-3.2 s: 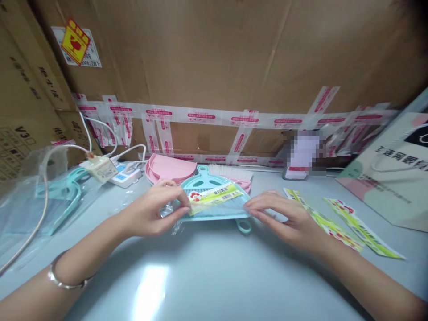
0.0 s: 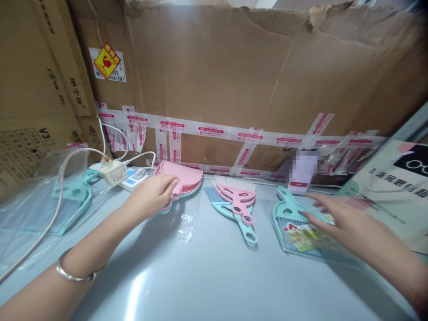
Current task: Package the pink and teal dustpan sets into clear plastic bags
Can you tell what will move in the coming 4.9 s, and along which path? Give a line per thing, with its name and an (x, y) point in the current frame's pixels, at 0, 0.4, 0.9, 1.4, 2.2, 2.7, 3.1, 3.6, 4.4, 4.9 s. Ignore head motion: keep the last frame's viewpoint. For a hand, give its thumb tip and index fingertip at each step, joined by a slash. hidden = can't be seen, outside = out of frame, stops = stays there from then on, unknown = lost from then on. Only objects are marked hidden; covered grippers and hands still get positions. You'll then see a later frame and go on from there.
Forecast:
pink dustpan: (181, 176) (181, 176) (178, 177) (199, 164) (227, 183) (235, 201) (236, 202) (222, 223) (214, 219) (218, 220)
pink brush with white bristles: (235, 195) (233, 194) (260, 168) (282, 165) (228, 183) (238, 195) (235, 196) (219, 215) (212, 212) (215, 214)
left hand: (177, 181)/(175, 193) (180, 202)/(171, 195) (171, 192)/(161, 197) (180, 175)/(169, 171) (200, 205)/(196, 167) (195, 197)/(195, 189) (197, 198)/(196, 184) (206, 195)/(202, 200) (201, 193)/(200, 190) (196, 187)/(200, 190)
right hand: (302, 211)/(301, 199) (246, 196)/(243, 197) (265, 174)/(273, 186) (307, 153)/(303, 174) (221, 204)/(225, 208) (264, 162)/(274, 149) (244, 197)/(239, 191) (235, 213)/(234, 201) (225, 210)/(220, 196) (227, 213)/(225, 195)

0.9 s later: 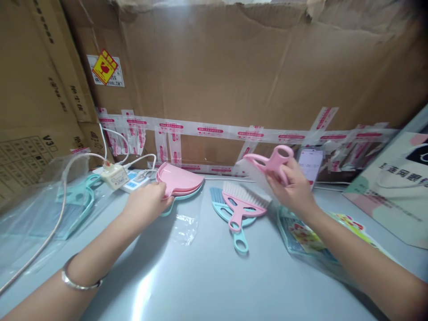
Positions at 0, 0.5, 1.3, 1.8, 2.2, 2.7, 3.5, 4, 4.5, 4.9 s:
pink dustpan: (179, 179) (198, 166) (227, 184) (235, 202) (237, 203) (223, 226) (216, 221) (219, 222) (217, 220) (207, 212)
pink brush with white bristles: (261, 168) (282, 164) (226, 185) (237, 197) (235, 198) (218, 218) (212, 215) (215, 217) (214, 213) (206, 206)
left hand: (172, 194)/(162, 199) (179, 177)/(169, 174) (200, 207)/(195, 169) (195, 199)/(194, 191) (197, 201)/(196, 185) (207, 197)/(203, 202) (202, 195)/(201, 192) (196, 188)/(201, 191) (201, 191)/(202, 195) (192, 187)/(194, 189)
right hand: (267, 174)/(276, 185) (311, 150)/(307, 172) (222, 205)/(227, 210) (265, 161)/(276, 148) (246, 198)/(240, 191) (236, 215)/(236, 202) (225, 212)/(221, 197) (228, 215)/(226, 196) (227, 218)/(222, 197) (349, 207)/(357, 214)

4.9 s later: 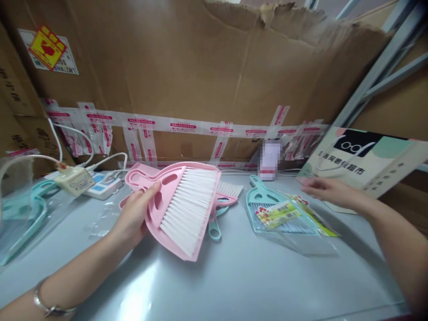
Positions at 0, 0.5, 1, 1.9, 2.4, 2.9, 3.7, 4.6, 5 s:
pink dustpan: (181, 209) (179, 209) (182, 213) (190, 237) (196, 244) (199, 245) (209, 191) (236, 176) (248, 171)
pink brush with white bristles: (177, 203) (176, 203) (179, 208) (189, 232) (194, 236) (197, 240) (209, 189) (237, 173) (249, 168)
yellow-green label card: (314, 217) (314, 196) (314, 171) (173, 216) (182, 218) (189, 225) (207, 185) (238, 172) (251, 166)
clear plastic bag: hidden hidden hidden hidden outside outside outside (198, 186) (200, 196)
left hand: (164, 186)/(167, 188) (165, 186)/(166, 189) (168, 187)/(166, 192) (179, 197)/(180, 197) (188, 216)/(185, 203) (189, 219)/(190, 201) (32, 167)/(2, 182) (175, 220)/(179, 209) (182, 197)/(187, 193)

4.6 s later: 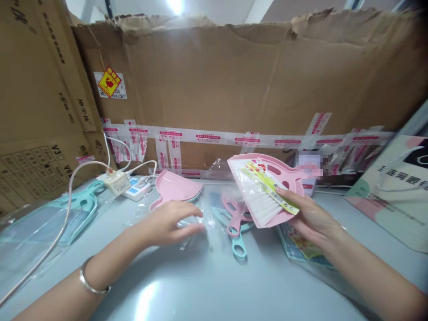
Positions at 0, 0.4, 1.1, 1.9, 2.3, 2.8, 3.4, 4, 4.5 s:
pink dustpan: (264, 188) (279, 184) (250, 283) (236, 247) (235, 223) (237, 217) (226, 203) stops
pink brush with white bristles: (265, 185) (281, 181) (246, 276) (234, 241) (235, 218) (237, 213) (226, 200) stops
yellow-green label card: (269, 185) (281, 180) (244, 278) (236, 232) (237, 212) (237, 207) (226, 198) stops
clear plastic bag: (224, 196) (224, 206) (214, 199) (217, 189) (226, 183) (231, 187) (227, 195) stops
left hand: (199, 227)/(203, 217) (206, 205)/(210, 201) (189, 194)/(193, 199) (209, 211)/(212, 210) (206, 197)/(192, 171) (214, 208)/(216, 212) (206, 202)/(210, 205) (208, 202)/(211, 203) (203, 198)/(198, 192)
right hand: (273, 191)/(272, 179) (285, 183)/(288, 169) (265, 270)/(232, 227) (240, 227)/(237, 209) (243, 211)/(246, 202) (246, 204)/(249, 200) (253, 204)/(253, 205) (256, 201)/(246, 201) (245, 217)/(245, 201)

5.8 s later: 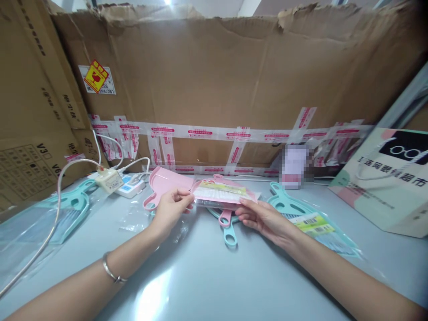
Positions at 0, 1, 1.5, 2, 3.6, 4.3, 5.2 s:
pink dustpan: (223, 193) (221, 195) (222, 193) (222, 194) (310, 218) (298, 219) (312, 223)
pink brush with white bristles: (223, 191) (221, 194) (222, 191) (222, 192) (307, 214) (296, 216) (310, 219)
yellow-green label card: (223, 187) (223, 191) (227, 188) (223, 188) (307, 217) (293, 213) (308, 221)
clear plastic bag: (223, 193) (221, 195) (222, 193) (222, 195) (311, 221) (299, 222) (313, 225)
pink brush with white bristles: (226, 214) (226, 214) (226, 214) (226, 214) (226, 214) (226, 214) (226, 196)
left hand: (195, 195)/(189, 195) (195, 200)/(196, 202) (195, 193)/(192, 198) (200, 197)/(192, 203) (208, 199)/(210, 200) (165, 161)/(170, 163) (149, 194)/(141, 201)
right hand: (237, 199)/(238, 205) (241, 221)/(241, 214) (240, 202)/(246, 211) (244, 199)/(253, 186) (349, 238)/(343, 231) (286, 203)/(275, 192) (237, 204)/(236, 206)

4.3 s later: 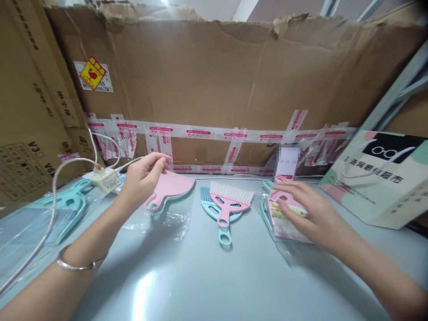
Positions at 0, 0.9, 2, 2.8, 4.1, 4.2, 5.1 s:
pink dustpan: (292, 214) (304, 217) stops
pink brush with white bristles: (290, 211) (302, 214) stops
yellow-green label card: (288, 209) (300, 215) stops
clear plastic bag: (293, 217) (305, 219) stops
pink dustpan: (173, 185) (169, 182) (217, 195) (209, 185) (206, 194) (205, 194) (199, 205)
pink brush with white bristles: (229, 201) (224, 194) (216, 192) (208, 182) (202, 188) (201, 189) (195, 199)
left hand: (166, 159)/(170, 162) (148, 193)/(141, 200) (203, 205)/(204, 207) (181, 184)/(184, 186) (178, 176)/(178, 178) (181, 178)/(182, 180) (174, 174)/(184, 181)
right hand: (281, 200)/(271, 189) (235, 201)/(233, 203) (211, 212)/(219, 217) (204, 203)/(203, 199) (213, 184)/(212, 181) (212, 185)/(211, 182) (205, 196)/(205, 191)

